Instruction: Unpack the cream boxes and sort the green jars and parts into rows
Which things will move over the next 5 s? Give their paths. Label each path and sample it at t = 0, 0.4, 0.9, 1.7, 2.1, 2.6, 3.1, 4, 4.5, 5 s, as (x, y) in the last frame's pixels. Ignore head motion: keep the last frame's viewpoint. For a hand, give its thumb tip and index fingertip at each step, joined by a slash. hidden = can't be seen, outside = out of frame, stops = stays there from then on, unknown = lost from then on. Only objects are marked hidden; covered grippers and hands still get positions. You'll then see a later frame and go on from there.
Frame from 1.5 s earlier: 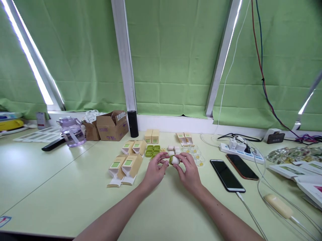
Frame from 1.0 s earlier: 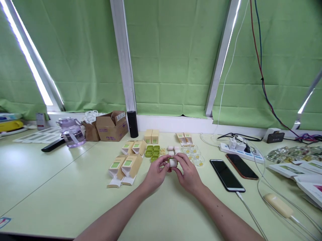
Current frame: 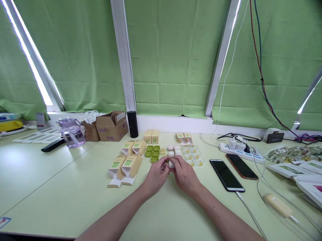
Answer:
white rounded insert: (171, 164) (171, 163) (174, 162) (175, 160) (186, 154) (184, 154) (181, 156) (170, 160) stops
green square jar cup: hidden hidden (168, 162) (170, 162) (166, 159) (163, 156) (162, 155) stops
left hand: (169, 165)/(173, 159) (169, 164)/(173, 159) (173, 168)/(172, 157) (173, 165)/(171, 156) (168, 160)/(166, 153) (165, 158)/(163, 150) (164, 157)/(162, 150) (161, 156)/(159, 149) stops
right hand: (173, 167)/(169, 159) (173, 167)/(169, 159) (174, 164)/(172, 159) (176, 159)/(173, 158) (190, 151)/(185, 155) (185, 155)/(184, 151) (179, 160)/(182, 152) (174, 162)/(171, 159) (175, 161)/(170, 158) (175, 159)/(170, 155)

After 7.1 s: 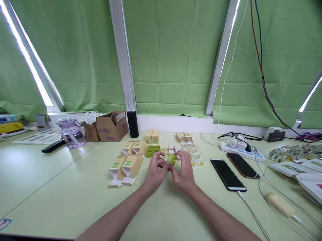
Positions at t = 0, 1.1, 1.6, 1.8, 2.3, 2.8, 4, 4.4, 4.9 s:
right hand: (173, 166)/(175, 156) (172, 167)/(172, 156) (171, 168)/(170, 156) (171, 168)/(170, 156) (171, 168)/(170, 157) (170, 168)/(170, 157) (175, 165)/(172, 155) (175, 165)/(171, 157) (177, 163)/(171, 162)

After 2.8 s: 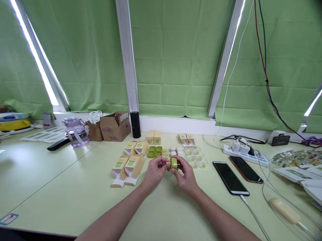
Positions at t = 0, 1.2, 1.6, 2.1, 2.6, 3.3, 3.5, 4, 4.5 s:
left hand: (171, 163)/(169, 164) (171, 165)/(171, 155) (170, 166)/(171, 157) (171, 168)/(174, 159) (172, 168)/(174, 160) (171, 167)/(173, 158) stops
right hand: (173, 169)/(172, 158) (177, 166)/(175, 156) (177, 166)/(173, 158) (180, 164)/(173, 163) (179, 164)/(174, 165) stops

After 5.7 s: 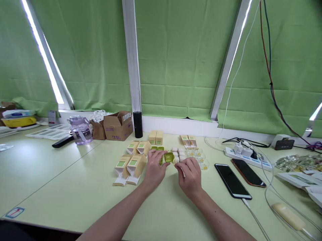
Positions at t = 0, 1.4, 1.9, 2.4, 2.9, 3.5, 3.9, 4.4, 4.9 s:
green square jar cup: (169, 157) (157, 147) (164, 153) (161, 148) (156, 155) (151, 161) stops
small pale yellow part: (176, 165) (166, 159) stops
left hand: (167, 161)/(167, 152) (157, 148)/(156, 151) (161, 152)/(163, 157) (161, 148)/(160, 154) unknown
right hand: (179, 166)/(176, 167) (171, 160)/(168, 160) (171, 177)/(169, 180) stops

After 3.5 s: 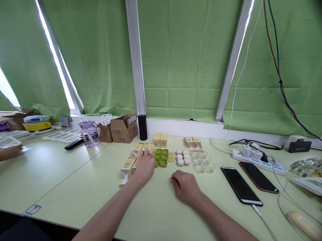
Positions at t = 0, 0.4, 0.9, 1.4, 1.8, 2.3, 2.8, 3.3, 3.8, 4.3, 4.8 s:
cream box with green label: (164, 140) (164, 140) (164, 140) (164, 140) (164, 140) (164, 140) (166, 141) (175, 140) (180, 169) stops
left hand: (152, 164)/(153, 166) (152, 164)/(153, 166) (154, 163)/(154, 163) (154, 149)/(155, 147) (158, 144)/(161, 137) (160, 144)/(163, 140) (164, 142)/(166, 137) (172, 141)/(173, 136) (175, 171)/(178, 164) (168, 171)/(175, 158) (168, 167)/(174, 159)
right hand: (176, 180)/(174, 182) (176, 181)/(173, 183) (175, 180)/(174, 182) (175, 180)/(174, 182) (175, 180)/(174, 182) (175, 180)/(174, 182) (175, 180)/(174, 182) (182, 172)/(179, 173) (192, 164)/(188, 162) (189, 173)/(185, 166) (190, 169)/(186, 163)

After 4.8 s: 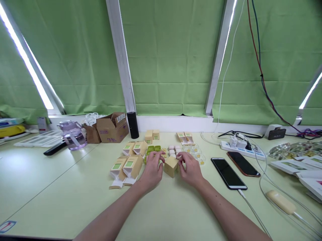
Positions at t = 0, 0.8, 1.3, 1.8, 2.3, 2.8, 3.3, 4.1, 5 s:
cream box with green label: (171, 167) (172, 166) (173, 164) (168, 159) (167, 158) (168, 159) (170, 162) (170, 160) (166, 160)
left hand: (160, 164)/(165, 156) (170, 172)/(167, 158) (172, 170)/(167, 160) (166, 165)/(165, 157) (165, 166)/(169, 162) (167, 165)/(169, 161) (168, 168)/(169, 159) (167, 167)/(169, 157) (165, 167)/(167, 152)
right hand: (181, 163)/(178, 158) (184, 160)/(180, 155) (183, 159)/(180, 154) (175, 165)/(176, 155) (174, 168)/(175, 156) (174, 167)/(176, 157) (175, 165)/(176, 156) (187, 155)/(186, 148) (180, 163)/(175, 161)

